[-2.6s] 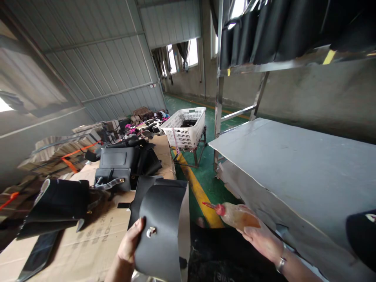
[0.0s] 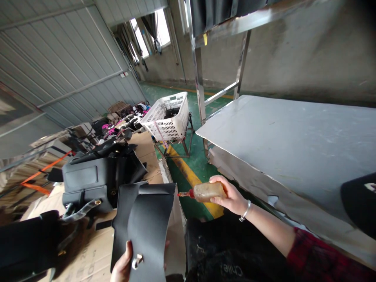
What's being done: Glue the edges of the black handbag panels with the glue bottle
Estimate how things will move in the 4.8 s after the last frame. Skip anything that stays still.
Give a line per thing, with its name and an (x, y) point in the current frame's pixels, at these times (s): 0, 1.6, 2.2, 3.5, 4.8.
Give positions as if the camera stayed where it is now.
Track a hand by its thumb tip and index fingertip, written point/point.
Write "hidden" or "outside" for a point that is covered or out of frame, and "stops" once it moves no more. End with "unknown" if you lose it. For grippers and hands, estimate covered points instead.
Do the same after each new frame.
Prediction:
black handbag panel with clasp: (149, 231) hidden (149, 235) (152, 239) (155, 237)
glue bottle with red nozzle: (206, 192) (205, 195) (212, 221) (215, 230) (223, 252)
right hand: (210, 199)/(211, 184) (211, 198)/(209, 187) (220, 224)/(214, 208) (222, 235)/(216, 218) (228, 251)/(226, 234)

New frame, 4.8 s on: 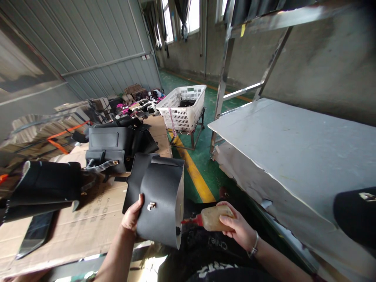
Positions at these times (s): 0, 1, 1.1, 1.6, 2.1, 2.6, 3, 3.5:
glue bottle with red nozzle: (214, 219) (214, 222) (214, 226) (216, 223) (217, 226) (216, 221) (217, 231) (219, 233)
right hand: (219, 217)/(219, 208) (220, 222)/(219, 211) (219, 226)/(218, 213) (220, 228)/(222, 213) (222, 229)/(221, 215) (220, 225)/(221, 211) (223, 238)/(222, 220) (225, 245)/(224, 224)

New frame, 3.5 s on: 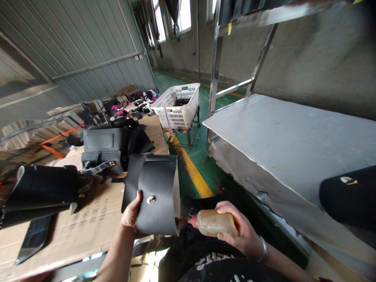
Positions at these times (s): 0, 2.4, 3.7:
black handbag panel with clasp: (154, 193) hidden (144, 213)
glue bottle with red nozzle: (213, 223) (209, 193) (210, 209)
right hand: (220, 234)/(218, 215) (213, 197)/(214, 184) (216, 208)/(214, 198)

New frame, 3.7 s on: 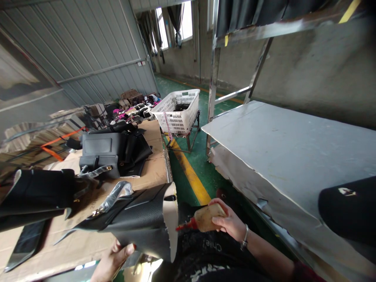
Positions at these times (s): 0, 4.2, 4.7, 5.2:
black handbag panel with clasp: (139, 220) (145, 206) stops
glue bottle with red nozzle: (206, 218) (202, 195) (206, 199) (204, 200)
left hand: (133, 242)/(138, 223) (132, 226)/(126, 219) unknown
right hand: (212, 217)/(211, 206) (204, 193)/(208, 188) (209, 197)/(212, 191) (206, 197)/(209, 192)

